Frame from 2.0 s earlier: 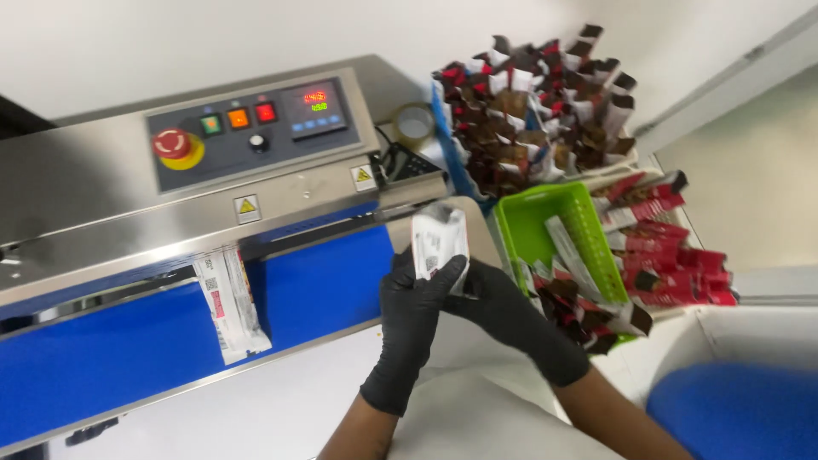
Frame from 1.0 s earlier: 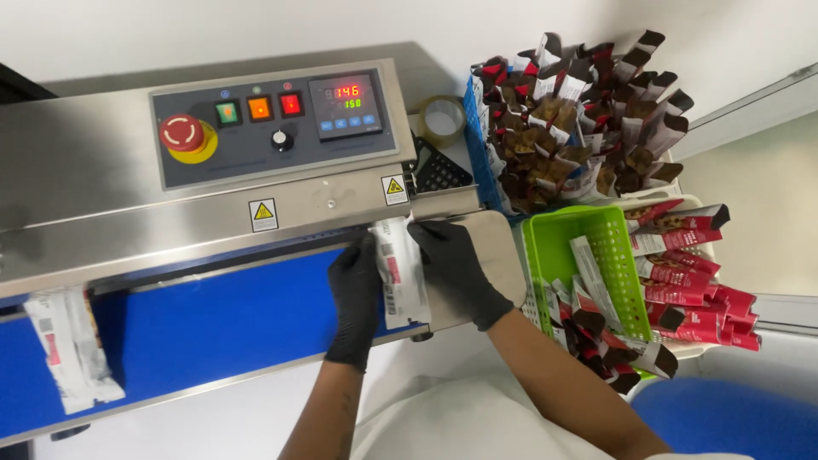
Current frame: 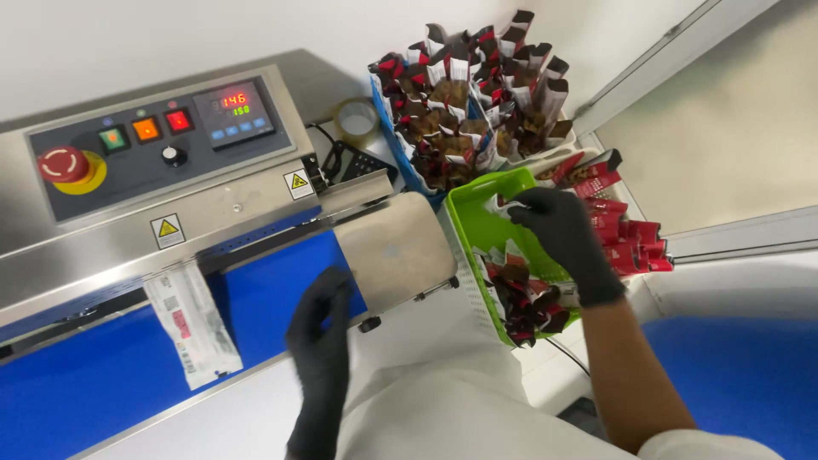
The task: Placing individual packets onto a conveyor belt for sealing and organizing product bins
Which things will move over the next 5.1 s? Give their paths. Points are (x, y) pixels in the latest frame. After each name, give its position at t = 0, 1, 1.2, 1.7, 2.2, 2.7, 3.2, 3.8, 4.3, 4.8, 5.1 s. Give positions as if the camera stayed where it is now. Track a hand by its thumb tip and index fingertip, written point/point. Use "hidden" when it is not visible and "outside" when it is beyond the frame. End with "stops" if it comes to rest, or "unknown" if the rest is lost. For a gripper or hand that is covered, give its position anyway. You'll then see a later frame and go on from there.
white and red packet: (506, 207) (360, 241) (352, 242) (290, 269) (223, 291) (223, 291) (223, 291) (223, 291) hidden hidden hidden
white and red packet: hidden hidden hidden hidden (506, 258) (485, 271) (345, 253) (356, 250) (307, 269) (243, 292) (243, 292)
white and red packet: hidden hidden hidden hidden hidden hidden hidden hidden hidden (486, 264) (460, 292)
left hand: (344, 292)/(345, 279) (348, 227)/(350, 229) (333, 216)/(337, 224) (242, 260)/(249, 265) (265, 312)/(263, 294) (413, 313)/(394, 269) (380, 264)/(359, 249) (345, 220)/(351, 229) (270, 240)/(267, 238) (254, 335)/(246, 321) (441, 319)/(422, 269)
right hand: (511, 213)/(509, 201) (378, 220)/(380, 220) (361, 215)/(364, 216) (340, 231)/(337, 225) (492, 264)/(507, 261) (524, 271)/(508, 263) (350, 327)/(360, 301) (366, 219)/(373, 219) (323, 220)/(324, 228) (480, 261)/(485, 260) (475, 287)/(468, 277)

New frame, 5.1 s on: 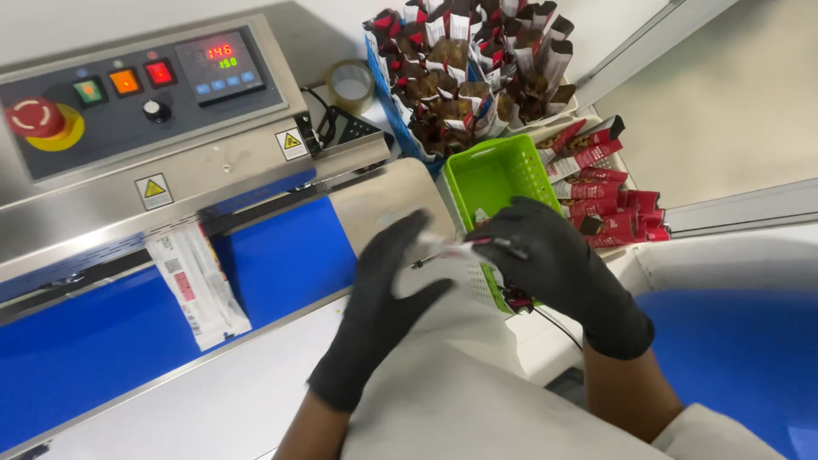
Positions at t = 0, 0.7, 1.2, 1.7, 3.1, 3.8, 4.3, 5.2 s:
white and red packet: (463, 249) (350, 219) (340, 211) (274, 242) (274, 242) hidden hidden hidden
white and red packet: hidden hidden hidden hidden (339, 212) (251, 247) stops
white and red packet: hidden hidden hidden hidden hidden (489, 224) (484, 243) (353, 198)
left hand: (443, 278)/(423, 227) (350, 195)/(345, 202) (316, 184)/(323, 192) (212, 272)/(199, 257) (316, 180)/(324, 188) (243, 285)/(237, 273) (480, 281)/(475, 218) (346, 174)/(353, 189)
right hand: (478, 245)/(471, 236) (363, 218)/(366, 204) (337, 172)/(342, 173) (436, 213)/(441, 184) (340, 174)/(350, 175) (486, 241)/(493, 220) (498, 251)/(497, 237) (371, 175)/(375, 176)

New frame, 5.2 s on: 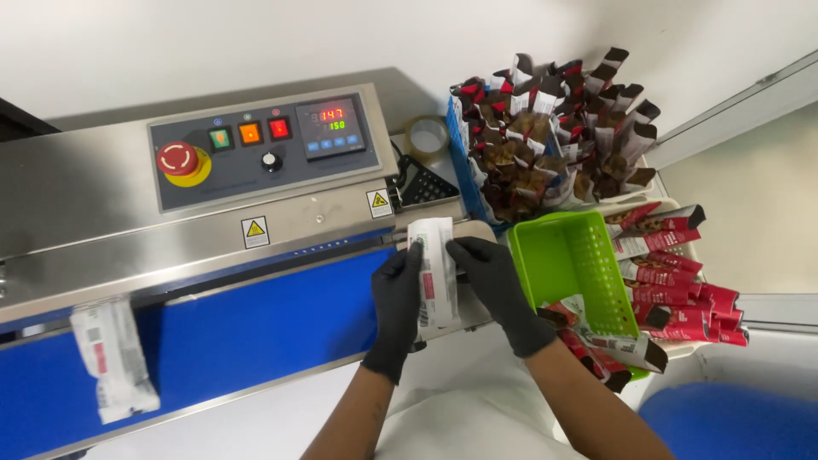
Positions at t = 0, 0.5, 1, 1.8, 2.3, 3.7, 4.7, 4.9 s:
white and red packet: (435, 273) (377, 286) (321, 309) (321, 309) (321, 309) hidden hidden hidden
white and red packet: hidden hidden (567, 325) (514, 327) (467, 304) (439, 290) (415, 272) (391, 283)
left hand: (426, 244)/(431, 258) (339, 254)/(342, 253) (391, 338)/(394, 322) (517, 347)/(504, 316) (489, 307)/(474, 297) (438, 267)/(434, 273) (395, 239)/(398, 247) (364, 245)/(366, 252)
right hand: (446, 243)/(447, 242) (409, 245)/(409, 238) (556, 324)/(556, 318) (553, 351)/(564, 295) (449, 351)/(448, 332) (447, 268)/(450, 264) (419, 240)/(421, 242) (399, 239)/(399, 237)

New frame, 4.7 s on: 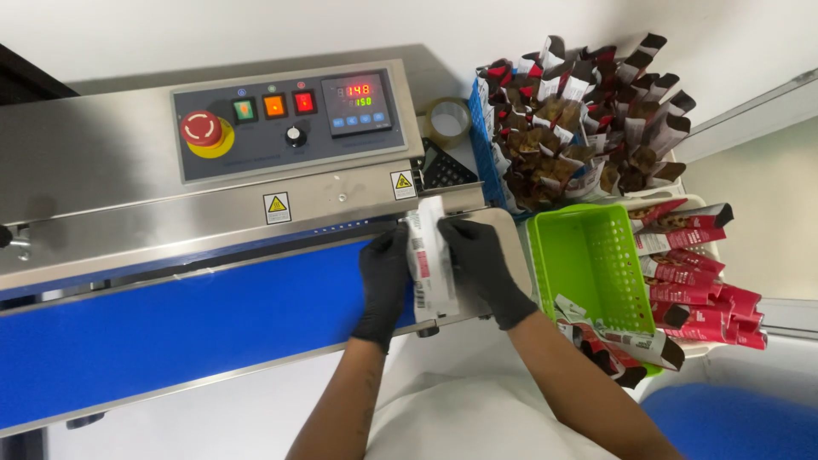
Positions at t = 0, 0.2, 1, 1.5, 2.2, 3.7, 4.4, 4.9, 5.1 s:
white and red packet: (431, 259) (406, 269) (302, 299) (302, 299) (302, 299) hidden hidden hidden hidden
white and red packet: hidden hidden (617, 355) (603, 409) (467, 266) (98, 318) stops
white and red packet: hidden hidden hidden hidden hidden outside (573, 294) (456, 227) (427, 238)
left hand: (411, 224)/(413, 233) (378, 229)/(379, 237) (361, 319)/(362, 302) (541, 349)/(538, 309) (463, 243)/(459, 245) (532, 369)/(531, 317) (478, 246)/(472, 244) (423, 223)/(431, 229) (399, 223)/(404, 227)
right hand: (435, 227)/(436, 229) (413, 225)/(414, 222) (595, 351)/(599, 358) (570, 368)/(579, 307) (477, 244)/(478, 238) (596, 354)/(600, 342) (471, 307)/(467, 289) (451, 219)/(455, 218) (429, 223)/(431, 223)

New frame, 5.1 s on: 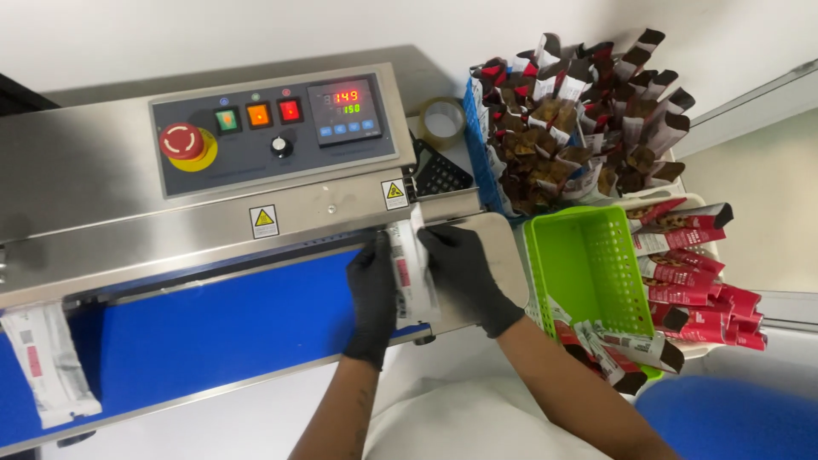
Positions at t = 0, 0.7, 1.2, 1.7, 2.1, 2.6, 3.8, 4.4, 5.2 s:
white and red packet: (412, 268) (134, 407) (134, 407) (134, 407) (134, 407) (134, 407) hidden hidden hidden
white and red packet: hidden (590, 358) (620, 441) (479, 314) (457, 296) (431, 261) (319, 340) stops
white and red packet: hidden hidden hidden hidden hidden hidden (577, 352) (521, 334) (451, 272)
left hand: (390, 235)/(395, 238) (331, 349)/(321, 333) (546, 376)/(545, 340) (496, 310)/(482, 296) (448, 268)/(441, 265) (411, 229)/(422, 235) (466, 359)/(478, 344) (539, 367)/(534, 336) (447, 245)/(449, 251)
right hand: (421, 234)/(423, 232) (565, 353)/(563, 336) (589, 382)/(592, 329) (454, 341)/(453, 331) (465, 277)/(466, 253) (438, 226)/(443, 226) (577, 373)/(578, 376) (572, 393)/(597, 322) (469, 243)/(468, 240)

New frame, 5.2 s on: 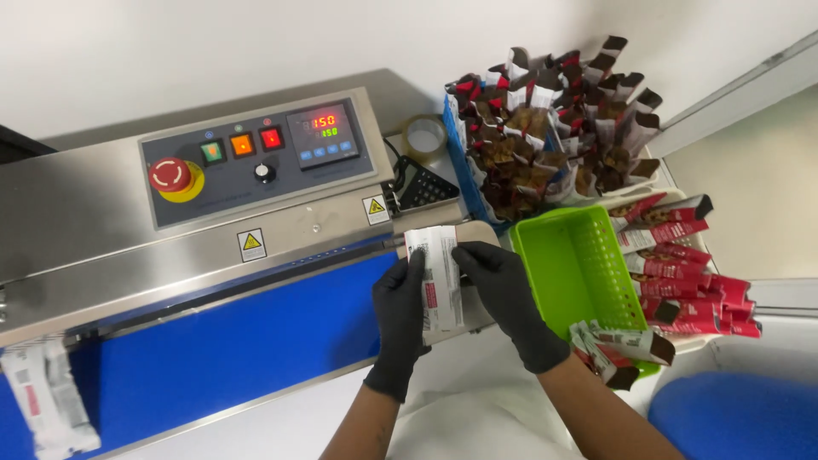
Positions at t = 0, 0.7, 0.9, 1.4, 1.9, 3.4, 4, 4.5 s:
white and red packet: (436, 279) (359, 294) (330, 302) (330, 302) (330, 302) hidden hidden hidden
white and red packet: hidden hidden hidden (577, 377) (460, 296) (326, 301) stops
white and red packet: hidden hidden hidden hidden hidden hidden (573, 362) (449, 290)
left hand: (429, 253)/(432, 258) (313, 284)/(311, 277) (296, 349)/(275, 334) (557, 416)/(554, 344) (484, 318)/(473, 307) (257, 344)/(251, 336) (550, 396)/(543, 341) (462, 273)/(455, 274)
right hand: (452, 250)/(451, 247) (445, 258)/(442, 253) (537, 322)/(538, 307) (586, 400)/(590, 399) (465, 364)/(462, 345) (534, 313)/(535, 295) (578, 389)/(577, 380) (464, 278)/(466, 270)

